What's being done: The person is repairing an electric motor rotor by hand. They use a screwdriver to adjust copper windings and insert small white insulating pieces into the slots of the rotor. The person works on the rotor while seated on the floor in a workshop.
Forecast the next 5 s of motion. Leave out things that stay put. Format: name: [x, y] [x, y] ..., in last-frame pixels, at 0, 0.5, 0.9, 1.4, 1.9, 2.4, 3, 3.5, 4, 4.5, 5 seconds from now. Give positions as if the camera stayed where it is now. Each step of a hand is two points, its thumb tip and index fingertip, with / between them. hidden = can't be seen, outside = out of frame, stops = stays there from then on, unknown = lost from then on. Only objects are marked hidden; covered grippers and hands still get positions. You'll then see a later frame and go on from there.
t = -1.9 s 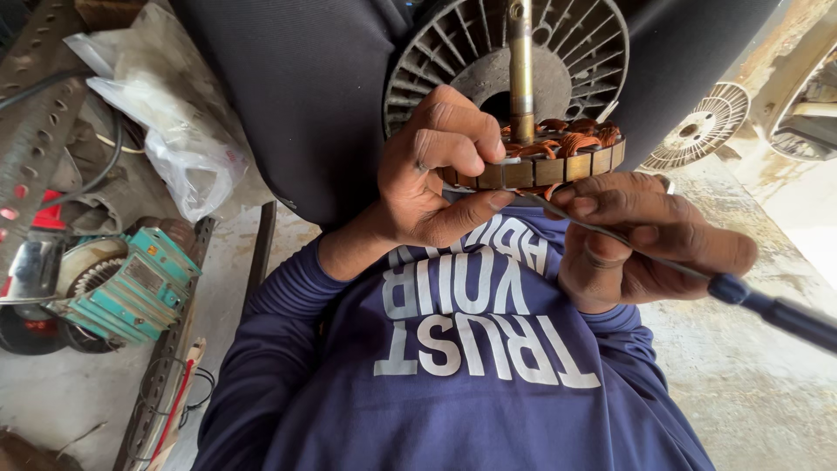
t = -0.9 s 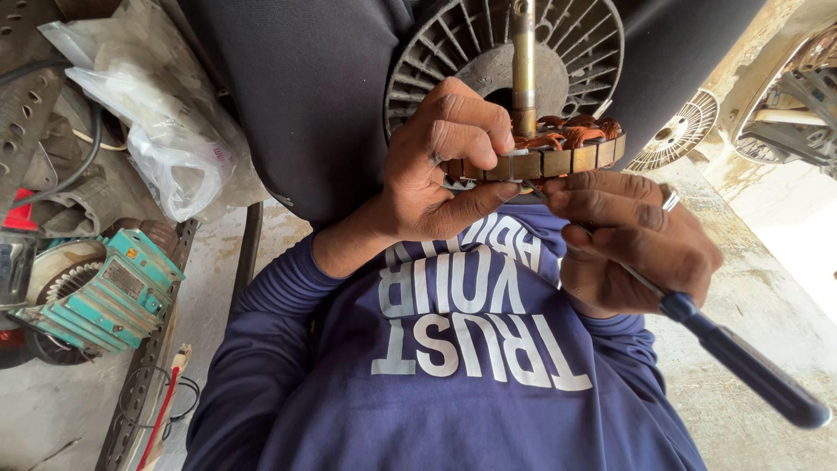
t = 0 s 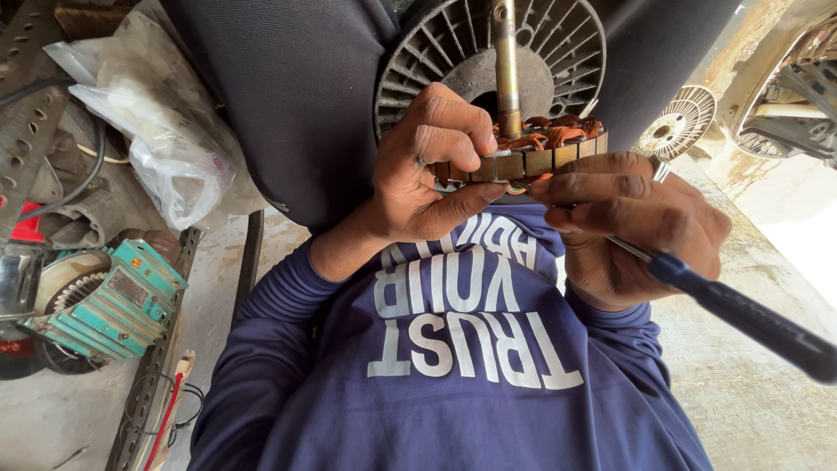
motor rotor with copper windings: [519, 150] [516, 147] [507, 132] [518, 134] stops
blue-handled screwdriver: [670, 270] [593, 133] [559, 72] stops
small white insulating piece: hidden hidden hidden hidden [512, 243] [531, 282] [527, 287] [531, 278] [535, 269] [552, 238] [542, 167]
left hand: [507, 190]/[476, 166] [493, 189]/[448, 162] [472, 180]/[429, 133] [485, 220]/[471, 217] [511, 256]/[501, 249] [540, 303]/[535, 294] [546, 309]/[529, 284] [540, 289]/[531, 290] [539, 276]/[533, 278] [528, 256]/[530, 239] [498, 165]/[505, 162]
right hand: [557, 211]/[581, 209] [700, 150]/[754, 148] [575, 141]/[588, 128] [501, 183]/[507, 180] [537, 230]/[524, 215] [547, 272]/[531, 254] [531, 272]/[534, 276] [536, 275]/[540, 251] [542, 271]/[541, 252] [554, 243]/[562, 238] [543, 159]/[555, 167]

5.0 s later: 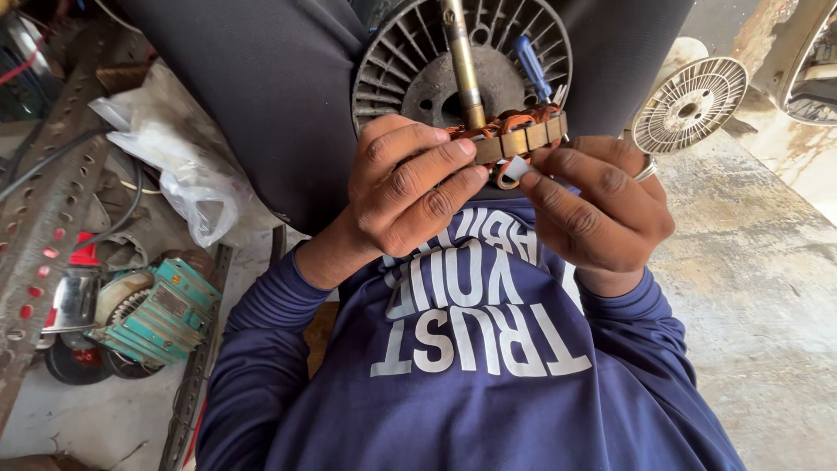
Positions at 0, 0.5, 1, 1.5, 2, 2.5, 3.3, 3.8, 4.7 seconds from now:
motor rotor with copper windings: [494, 139] [499, 134] [503, 127] [459, 131] [450, 95] [444, 99] [453, 103] [491, 146] [484, 142]
small white insulating piece: [517, 167] [503, 162] [498, 152] [481, 163] [481, 155] [483, 147] [483, 151] hidden hidden
left hand: [482, 170]/[485, 167] [493, 173]/[496, 159] [489, 163]/[497, 149] [470, 171]/[421, 68] [473, 174]/[418, 124] [475, 163]/[439, 155] [486, 164]/[450, 118] [513, 206]/[487, 147] [452, 197]/[393, 149]
right hand: [518, 160]/[526, 167] [511, 151]/[513, 152] [502, 148]/[504, 146] [491, 169]/[533, 145] [494, 179]/[522, 159] [489, 179]/[527, 164] [498, 182]/[509, 149] [562, 175]/[583, 132] [511, 154]/[520, 139]

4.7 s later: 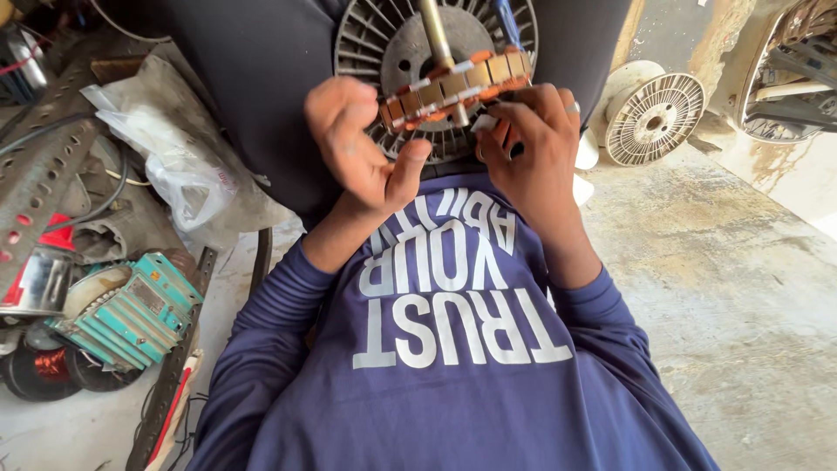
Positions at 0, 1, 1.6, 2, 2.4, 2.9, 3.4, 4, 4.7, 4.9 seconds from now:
motor rotor with copper windings: [454, 92] [458, 72] [458, 72] [458, 72] [458, 72] [458, 72] [458, 72] [466, 92] [460, 90] [459, 87]
small white insulating piece: [483, 124] [483, 159] [501, 188] [502, 178] [504, 185] [510, 178] [513, 166] [511, 101] [485, 93] [482, 94]
left hand: [426, 149]/[369, 100] [482, 165]/[474, 166] [505, 193]/[502, 186] [503, 175]/[496, 181] [507, 201]/[496, 185] [509, 175]/[503, 183] [518, 162]/[503, 164] [461, 112]/[436, 91] [449, 106]/[438, 72] [447, 102]/[439, 71]
right hand: [485, 129]/[491, 111] [496, 156]/[493, 158] [516, 191]/[511, 179] [500, 189]/[503, 171] [509, 180]/[509, 165] [524, 184]/[512, 171] [506, 178]/[512, 157] [526, 89]/[533, 98] [501, 88]/[495, 87] [493, 94]/[491, 87]

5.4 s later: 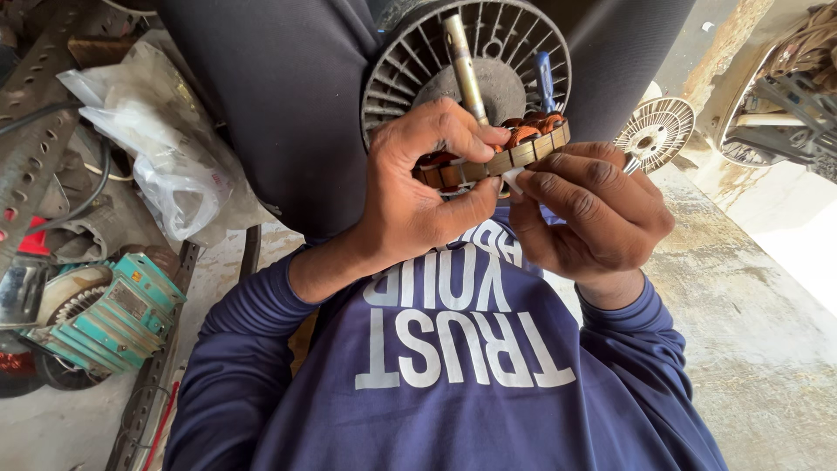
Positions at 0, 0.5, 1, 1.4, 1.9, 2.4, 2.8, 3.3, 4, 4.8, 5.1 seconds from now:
motor rotor with copper windings: [497, 153] [496, 154] [477, 139] [476, 126] [508, 143] [497, 158] [496, 144] [496, 136] [511, 140] [513, 122] [522, 124]
small white insulating piece: [513, 178] [507, 176] hidden hidden hidden [512, 175] [502, 175] [500, 155] hidden hidden hidden
small white insulating piece: hidden hidden hidden hidden hidden hidden hidden hidden hidden [528, 137] [528, 175]
left hand: [489, 178]/[480, 160] [491, 178]/[477, 164] [471, 169]/[457, 149] [479, 151]/[468, 133] [502, 168]/[490, 146] [500, 190]/[484, 146] [496, 179]/[473, 159] [500, 169]/[481, 163] [507, 179]/[489, 150] [494, 138]/[484, 92] [496, 222]/[477, 215]
right hand: [518, 174]/[522, 171] [512, 179]/[516, 172] [501, 190]/[513, 173] [510, 197]/[523, 169] [523, 176]/[526, 162] [524, 182]/[547, 154] [516, 178]/[543, 164] [519, 174]/[546, 147] [540, 169]/[539, 120] [526, 140]/[537, 125] [529, 179]/[542, 174]

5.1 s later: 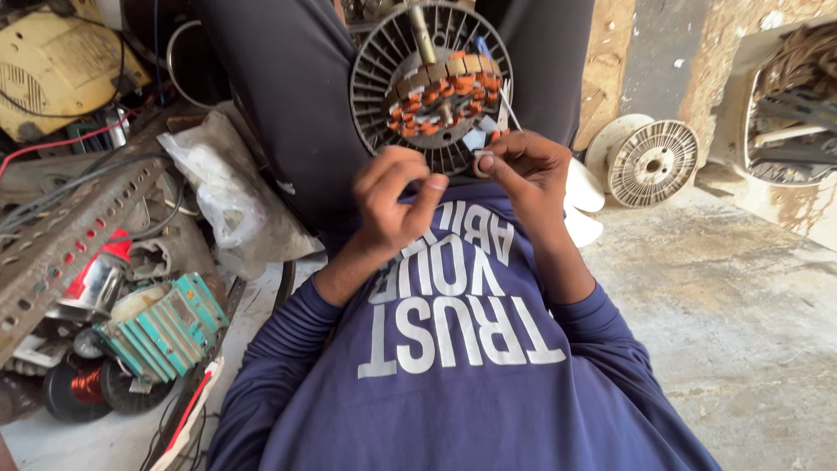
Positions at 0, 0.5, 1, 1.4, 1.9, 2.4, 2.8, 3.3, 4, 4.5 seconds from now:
motor rotor with copper windings: [442, 93] [442, 93] [442, 93] [442, 93] [442, 93] [442, 93] [442, 93] [442, 93] [455, 130] [458, 123]
small white insulating piece: [479, 154] [473, 182] [489, 203] [486, 208] [489, 200] [479, 192] [500, 210] [504, 185] [510, 150] [495, 145]
left hand: [441, 172]/[428, 173] [474, 184]/[467, 186] [493, 201]/[487, 208] [496, 213]/[483, 212] [481, 204]/[473, 193] [485, 201]/[483, 196] [503, 213]/[495, 211] [486, 214]/[479, 214] [457, 159]/[445, 150] [456, 154]/[457, 141]
right hand: [482, 158]/[489, 151] [485, 185]/[483, 181] [503, 204]/[494, 198] [497, 206]/[493, 199] [490, 196]/[490, 187] [496, 192]/[495, 182] [513, 211]/[509, 200] [487, 198]/[490, 192] [514, 145]/[521, 145] [503, 137]/[512, 143]

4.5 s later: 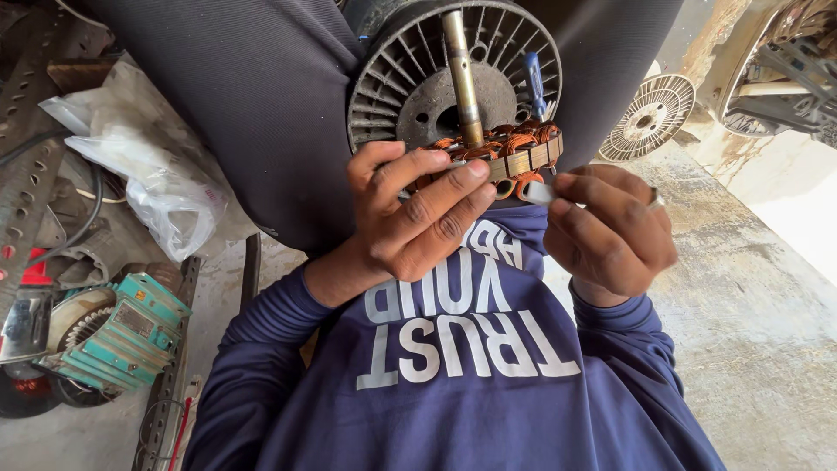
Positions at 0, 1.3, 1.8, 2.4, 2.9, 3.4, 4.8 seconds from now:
motor rotor with copper windings: [494, 154] [509, 162] [510, 162] [501, 166] [462, 115] [461, 112] [485, 159]
small white insulating piece: [539, 192] [517, 191] [516, 185] [503, 202] [488, 181] hidden hidden
left hand: [486, 195]/[493, 186] [493, 202]/[508, 191] [492, 192]/[504, 186] [494, 210]/[492, 163] [487, 194]/[440, 127] [492, 198]/[417, 120] [444, 175]/[415, 140]
right hand: [550, 182]/[563, 197] [532, 189]/[539, 198] [524, 186]/[529, 189] [502, 194]/[521, 193] [512, 198]/[566, 163] [499, 198]/[509, 164] [530, 153]/[543, 136]

